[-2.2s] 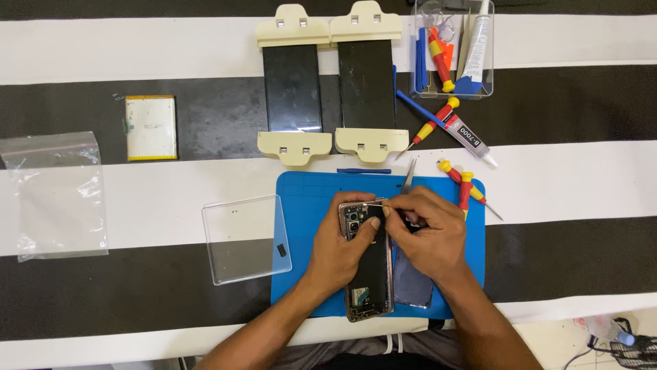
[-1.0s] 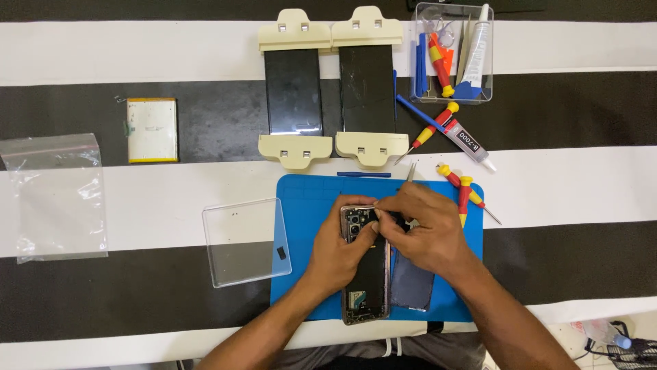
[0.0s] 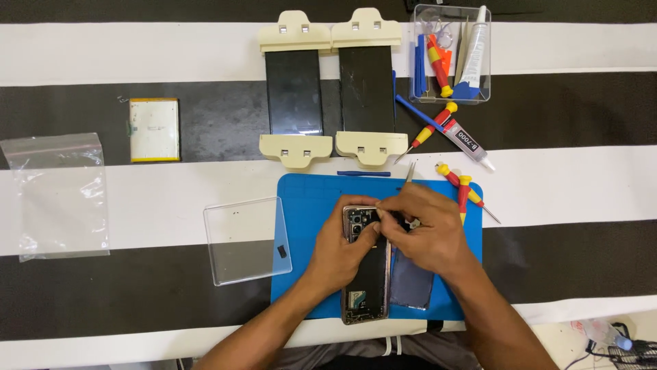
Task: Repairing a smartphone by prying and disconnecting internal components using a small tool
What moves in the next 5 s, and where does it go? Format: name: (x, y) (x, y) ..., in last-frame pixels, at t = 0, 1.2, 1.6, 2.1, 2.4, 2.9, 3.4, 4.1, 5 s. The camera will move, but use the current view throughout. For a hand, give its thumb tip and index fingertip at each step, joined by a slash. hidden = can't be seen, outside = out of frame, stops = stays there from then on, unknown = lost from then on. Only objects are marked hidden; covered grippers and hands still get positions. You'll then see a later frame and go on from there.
small black-handled pry tool: (396, 215) (411, 188) (407, 190) (390, 192) (389, 188) (397, 187) (398, 184) (398, 185) (401, 180)
left hand: (374, 222)/(374, 200) (382, 220)/(382, 198) (386, 221)/(386, 199) (385, 223)/(383, 202) (386, 224)/(386, 203) stops
right hand: (378, 208)/(375, 209) (410, 188)/(426, 158) (407, 185)/(421, 172) (382, 197)/(388, 180) (387, 193)/(392, 176) (392, 185)/(405, 163) stops

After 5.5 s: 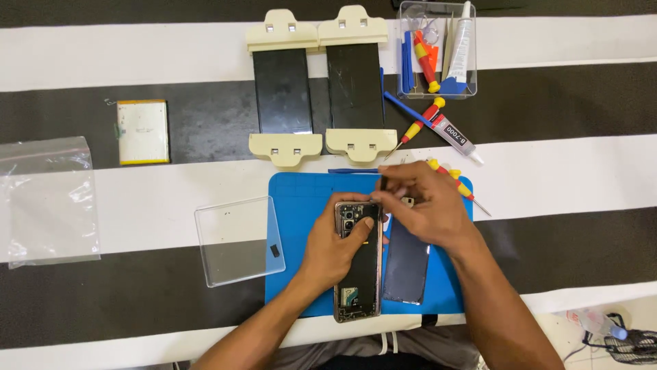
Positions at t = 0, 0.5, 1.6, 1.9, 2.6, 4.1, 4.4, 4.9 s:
opened smartphone with exposed internals: (358, 261) (358, 262) (355, 258) (356, 258) (349, 259) (316, 207) (327, 209) (330, 208)
small black-handled pry tool: (382, 187) (390, 185) (397, 243) (397, 272) (435, 208) (399, 231) (420, 186) (395, 195)
left hand: (375, 222)/(373, 202) (376, 221)/(375, 200) (366, 216)/(367, 196) (366, 215)/(362, 199) (377, 247)/(368, 201) (344, 223)/(336, 187) (359, 219)/(350, 198) (362, 221)/(351, 201)
right hand: (380, 191)/(385, 165) (386, 185)/(398, 163) (374, 246)/(376, 228) (375, 281)/(378, 260) (430, 215)/(437, 172) (377, 249)/(370, 231) (410, 200)/(414, 157) (381, 207)/(386, 172)

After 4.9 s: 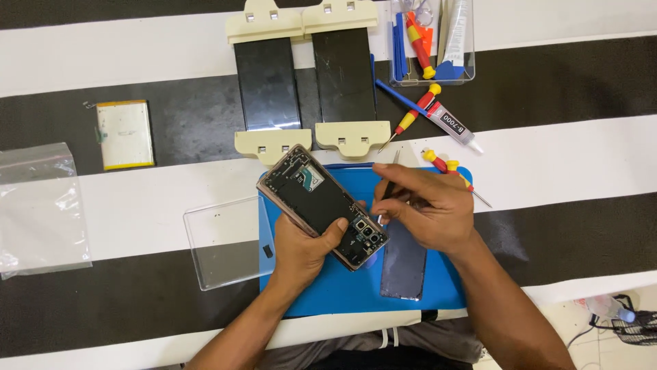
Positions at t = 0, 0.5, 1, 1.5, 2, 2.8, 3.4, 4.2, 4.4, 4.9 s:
opened smartphone with exposed internals: (322, 207) (319, 206) (316, 203) (313, 202) (310, 201) (318, 202) stops
small black-handled pry tool: (387, 193) (391, 200) (393, 201) (388, 202) (389, 204) (399, 209) (398, 209) (396, 212) stops
left hand: (356, 220)/(345, 199) (346, 216)/(335, 192) (340, 212)/(335, 189) (342, 210)/(330, 186) (339, 205)/(326, 187) (343, 214)/(333, 198) (341, 214)/(331, 201) stops
right hand: (374, 205)/(377, 169) (377, 206)/(379, 178) (379, 210)/(381, 181) (377, 210)/(380, 184) (380, 205)/(388, 180) (389, 209)/(397, 199) (382, 213)/(391, 204) (380, 215)/(391, 207) stops

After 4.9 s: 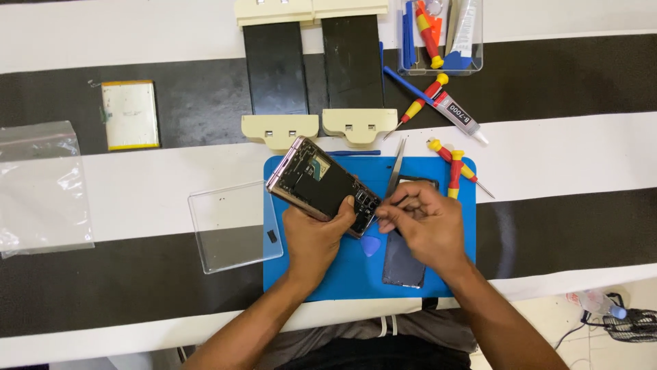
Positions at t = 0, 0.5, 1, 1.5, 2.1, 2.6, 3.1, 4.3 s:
opened smartphone with exposed internals: (324, 187) (325, 188) (323, 191) (325, 191) (324, 189) (324, 190) (325, 190) (330, 208)
small black-handled pry tool: (398, 202) (395, 207) (396, 204) (405, 196) (396, 203) (393, 203) (396, 208) (467, 215)
left hand: (345, 204)/(336, 193) (346, 203)/(337, 193) (345, 204)/(335, 193) (346, 204)/(336, 193) (345, 203)/(339, 196) (346, 203)/(336, 195) (345, 205)/(336, 195) (345, 214)/(332, 218)
right hand: (383, 207)/(393, 200) (381, 208)/(390, 200) (380, 208)/(391, 199) (390, 200)/(402, 193) (382, 208)/(391, 199) (379, 209)/(388, 200) (376, 214)/(389, 205) (464, 210)/(474, 187)

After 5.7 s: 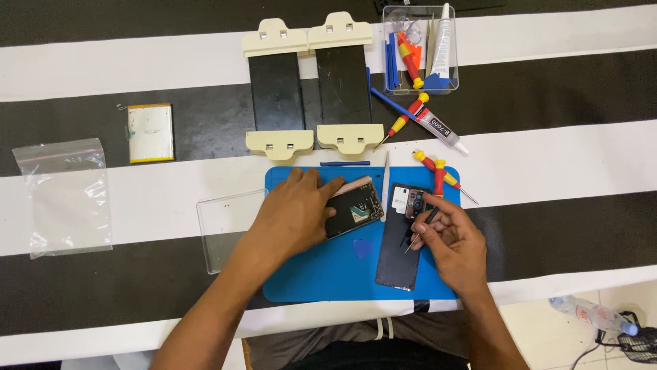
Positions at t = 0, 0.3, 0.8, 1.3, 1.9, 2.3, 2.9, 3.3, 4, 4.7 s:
opened smartphone with exposed internals: (334, 213) (334, 213) (338, 223) (344, 226) (340, 226) (341, 227) (340, 227) (339, 227) (335, 256) (334, 255)
small black-handled pry tool: (424, 225) (423, 225) hidden hidden hidden hidden hidden hidden hidden (349, 196)
left hand: (331, 211)/(339, 183) (323, 232)/(325, 185) (307, 249)/(319, 191) (320, 243)/(319, 186) (309, 237)/(299, 202) (322, 221)/(311, 196) (317, 224)/(318, 206) (315, 237)/(296, 218) (337, 275)/(307, 206) (339, 261)/(319, 209)
right hand: (420, 226)/(425, 195) (420, 225)/(425, 195) (373, 249)/(366, 190) (372, 259)/(366, 202) (363, 265)/(365, 203) (362, 266)/(359, 206) (361, 270)/(359, 205) (362, 225)/(361, 197) (387, 214)/(368, 210) (342, 195)/(334, 194)

